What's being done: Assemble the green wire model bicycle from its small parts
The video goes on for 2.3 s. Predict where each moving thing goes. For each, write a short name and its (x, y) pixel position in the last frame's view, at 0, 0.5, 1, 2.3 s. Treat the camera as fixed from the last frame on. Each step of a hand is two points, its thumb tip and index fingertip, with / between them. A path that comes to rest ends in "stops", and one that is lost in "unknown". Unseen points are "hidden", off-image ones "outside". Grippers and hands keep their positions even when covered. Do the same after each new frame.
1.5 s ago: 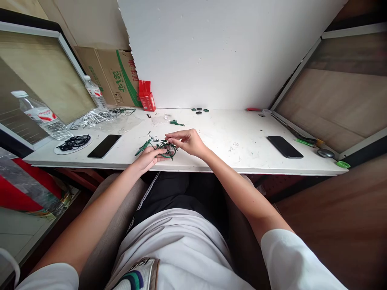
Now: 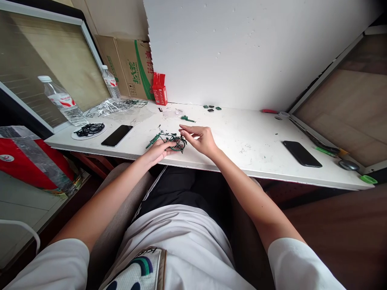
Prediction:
right hand: (181, 134)/(178, 127) (180, 137)/(179, 133) (179, 138)/(183, 137) (178, 137)/(181, 134)

